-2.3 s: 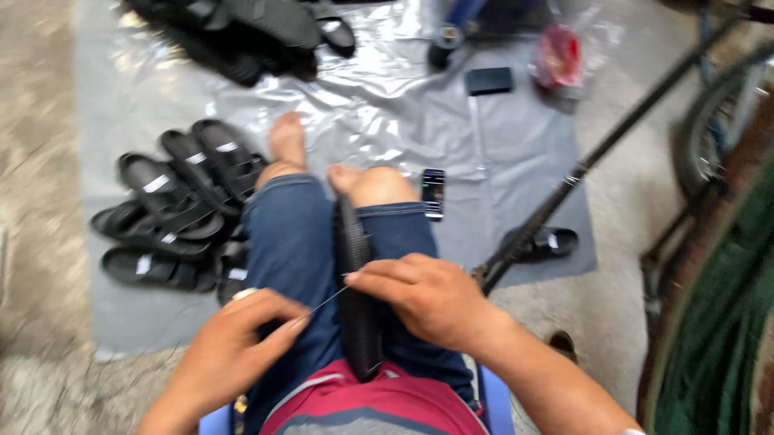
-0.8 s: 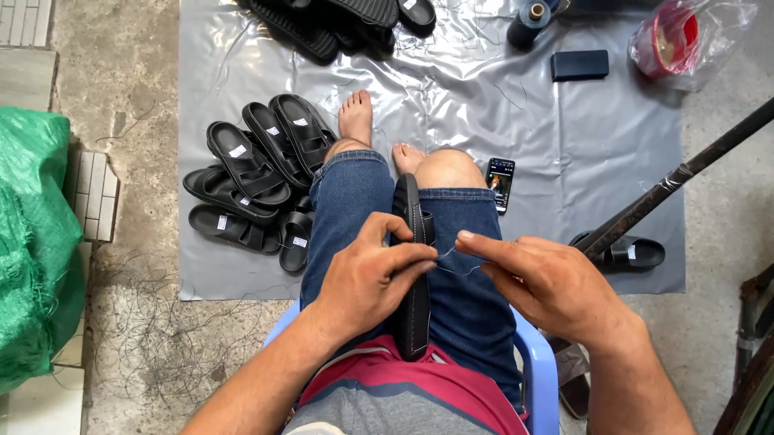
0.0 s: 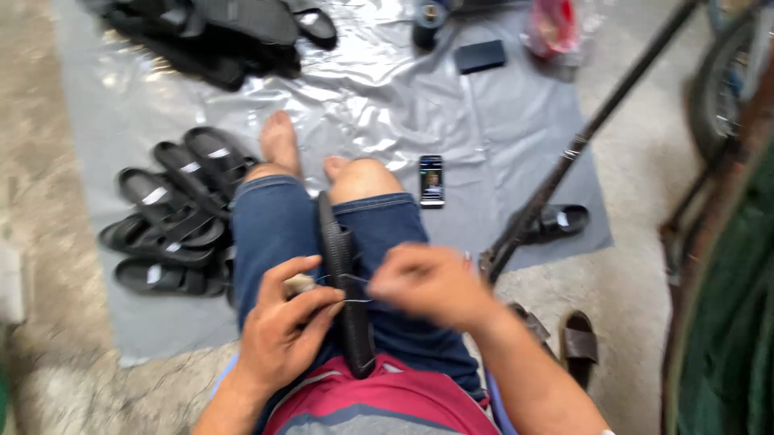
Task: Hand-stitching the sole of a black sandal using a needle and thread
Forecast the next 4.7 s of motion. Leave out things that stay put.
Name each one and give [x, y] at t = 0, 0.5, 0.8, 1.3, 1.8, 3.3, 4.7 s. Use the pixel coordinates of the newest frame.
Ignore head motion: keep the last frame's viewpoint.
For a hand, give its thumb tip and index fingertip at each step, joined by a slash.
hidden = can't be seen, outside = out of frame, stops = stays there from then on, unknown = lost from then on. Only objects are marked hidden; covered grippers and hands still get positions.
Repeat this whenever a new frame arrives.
black sandal with stitched sole: [347, 284] [325, 291] [317, 289] [328, 289] [321, 289] [311, 293] [316, 288]
stitching needle (hooked awl): hidden hidden hidden [376, 290] [336, 272] [337, 266] [347, 265]
thin sewing thread: [353, 288] [330, 292] [307, 284] [384, 248] [268, 301] hidden [220, 311]
left hand: [335, 307]/[339, 296] [294, 303]/[302, 272] [250, 414]/[276, 425] [311, 300]/[320, 276] [199, 274]/[193, 258] [329, 288]/[309, 237] [345, 300]/[321, 243]
right hand: [375, 289]/[378, 292] [350, 273]/[344, 266] [332, 259]/[326, 257] [354, 275]/[343, 272] [373, 280]/[342, 266] [371, 273]/[342, 266] [382, 268]/[347, 264]

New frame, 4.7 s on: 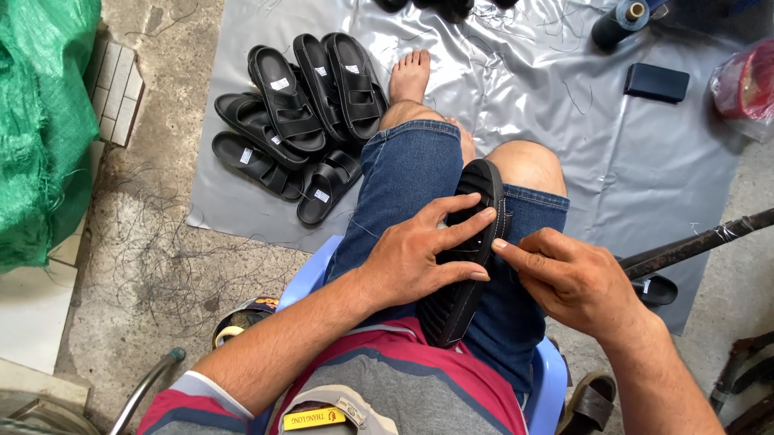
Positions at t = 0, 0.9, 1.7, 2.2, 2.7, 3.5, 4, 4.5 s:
black sandal with stitched sole: [463, 254] [463, 253] [470, 257] [471, 259] stops
stitching needle (hooked awl): [491, 244] [483, 239] [489, 242] [496, 244] [556, 269] hidden hidden hidden
thin sewing thread: [363, 227] [363, 227] [476, 248] [503, 249] [529, 250] [527, 259] [505, 245] [568, 242]
left hand: [482, 278]/[491, 213] [484, 277]/[490, 211] [461, 246]/[476, 245] [454, 253]/[499, 232] [501, 261]/[510, 252] [457, 277]/[479, 244] [437, 342]/[454, 360] [454, 259]/[484, 228]
right hand: [524, 264]/[498, 244] [499, 249]/[498, 239] [512, 263]/[499, 242] [540, 287]/[510, 251] [531, 281]/[545, 219] [702, 233]/[712, 221] [502, 237]/[503, 228] [503, 245]/[502, 234]

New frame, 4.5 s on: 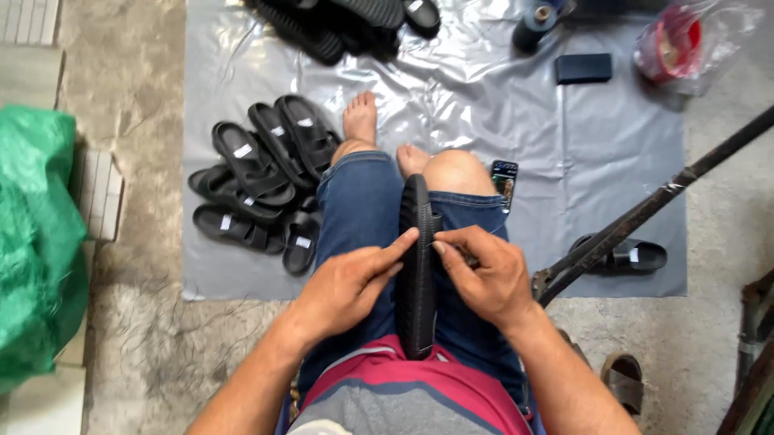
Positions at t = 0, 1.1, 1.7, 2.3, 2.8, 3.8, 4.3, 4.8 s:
black sandal with stitched sole: [417, 266] [424, 260] [417, 255] [417, 255] [415, 252] [409, 246] [416, 250] [417, 249]
stitching needle (hooked awl): hidden [447, 279] [437, 255] [435, 249] [437, 247] [422, 243] [424, 244] [490, 221]
thin sewing thread: [493, 230] hidden hidden hidden hidden [403, 262] [418, 248] [460, 235]
left hand: [398, 267]/[417, 233] [395, 287]/[402, 268] [427, 282]/[417, 216] [423, 272]/[417, 214] [429, 266]/[420, 209] [376, 277]/[387, 273] [416, 259]/[412, 229] [415, 255]/[440, 213]
right hand: [440, 245]/[436, 235] [463, 298]/[463, 297] [479, 274]/[446, 254] [474, 265]/[440, 251] [470, 263]/[439, 247] [453, 258]/[432, 243] [453, 259]/[435, 231] [529, 248]/[503, 202]

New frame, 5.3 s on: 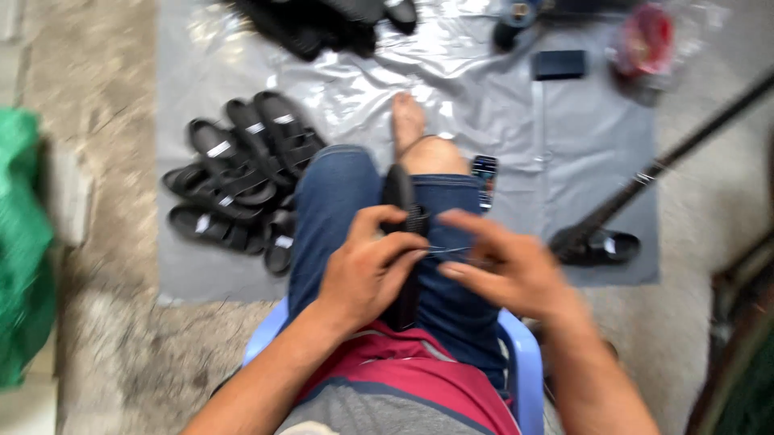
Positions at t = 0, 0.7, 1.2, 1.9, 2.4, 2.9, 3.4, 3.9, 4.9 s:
stitching needle (hooked awl): hidden hidden hidden hidden [421, 221] [411, 235] [411, 232] [415, 233] [396, 232]
thin sewing thread: [445, 251] [437, 246] [399, 251] [410, 244] [353, 251] hidden hidden hidden [385, 252]
left hand: [418, 254]/[422, 243] [401, 276]/[406, 265] [373, 267]/[383, 264] [403, 268]/[394, 221] [268, 196]/[296, 199] [399, 261]/[395, 202] [404, 256]/[399, 205] [413, 253]/[402, 196] [364, 266]/[369, 261]
right hand: [448, 274]/[445, 217] [586, 191]/[598, 178] [422, 240]/[419, 237] [422, 246]/[419, 238] [449, 250]/[430, 221] [451, 245]/[420, 234] [452, 244]/[419, 232] [452, 247]/[419, 236] [425, 239]/[407, 230]

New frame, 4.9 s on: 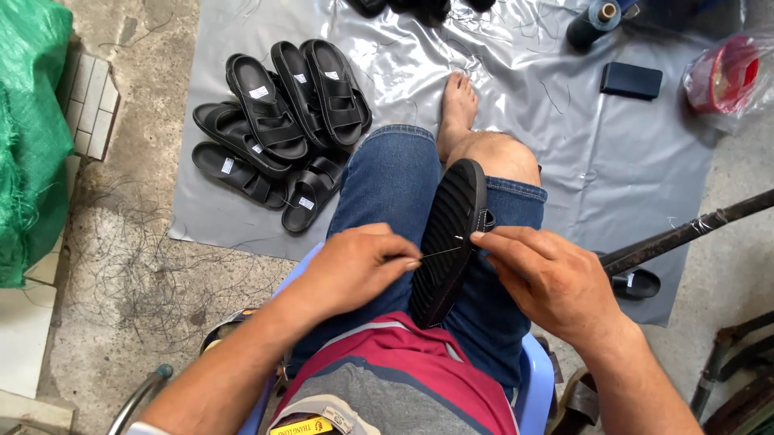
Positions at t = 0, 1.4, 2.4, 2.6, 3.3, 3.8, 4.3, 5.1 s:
black sandal with stitched sole: [450, 244] [458, 250] [475, 252] [475, 254] [457, 248] stops
stitching needle (hooked awl): [463, 238] [525, 269] hidden hidden hidden hidden [474, 236] [474, 229]
thin sewing thread: [440, 253] [500, 248] [499, 252] [465, 246] [474, 234] [475, 230] hidden hidden
left hand: [416, 263]/[421, 258] [484, 253]/[486, 242] [456, 274]/[466, 266] [445, 251]/[465, 217] [431, 289]/[449, 299] [438, 249]/[458, 228] [443, 244]/[459, 194] [466, 257]/[471, 194]
right hand: [493, 252]/[478, 239] [512, 286]/[525, 216] [712, 244]/[712, 244] [508, 265]/[519, 234] [478, 226]/[480, 220] [484, 232]/[483, 224] [513, 251]/[487, 236] [513, 260]/[481, 232]

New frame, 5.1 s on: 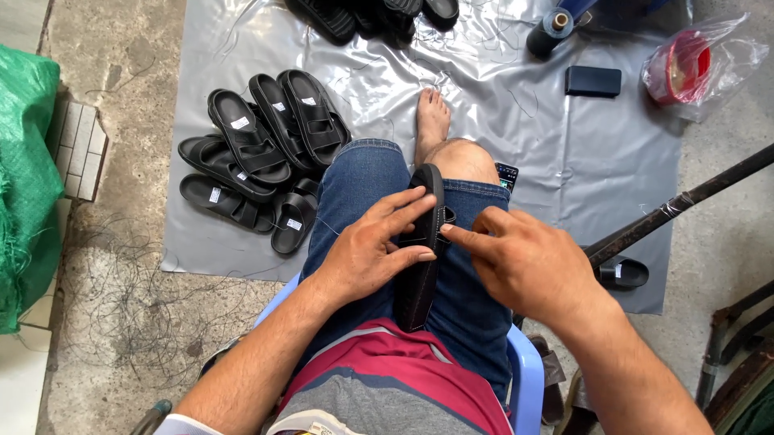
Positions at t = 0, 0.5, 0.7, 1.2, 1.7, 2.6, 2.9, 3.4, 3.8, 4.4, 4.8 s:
stitching needle (hooked awl): [440, 230] [441, 230] [435, 231] [428, 229] [425, 229] [472, 224] hidden hidden hidden hidden hidden
thin sewing thread: hidden [321, 229] [321, 229] [402, 243] [411, 235] [462, 236] [444, 233] [436, 250] [444, 247] [433, 224] [441, 224]
left hand: [433, 256]/[431, 197] [435, 253]/[430, 190] [438, 253]/[432, 192] [383, 256]/[389, 251] [397, 231]/[391, 211] [446, 238]/[449, 226] [433, 232]/[439, 228] [425, 263]/[429, 255] [398, 248]/[406, 213] [346, 286]/[377, 302] [401, 247]/[426, 217]
right hand: [479, 255]/[446, 231] [466, 247]/[447, 233] [457, 241]/[445, 231] [458, 248]/[440, 231] [458, 250]/[435, 225] [505, 254]/[483, 217] [462, 235]/[454, 240] [449, 262]/[452, 267] [492, 238]/[490, 204] [447, 222]/[444, 214] [447, 227]/[445, 221]

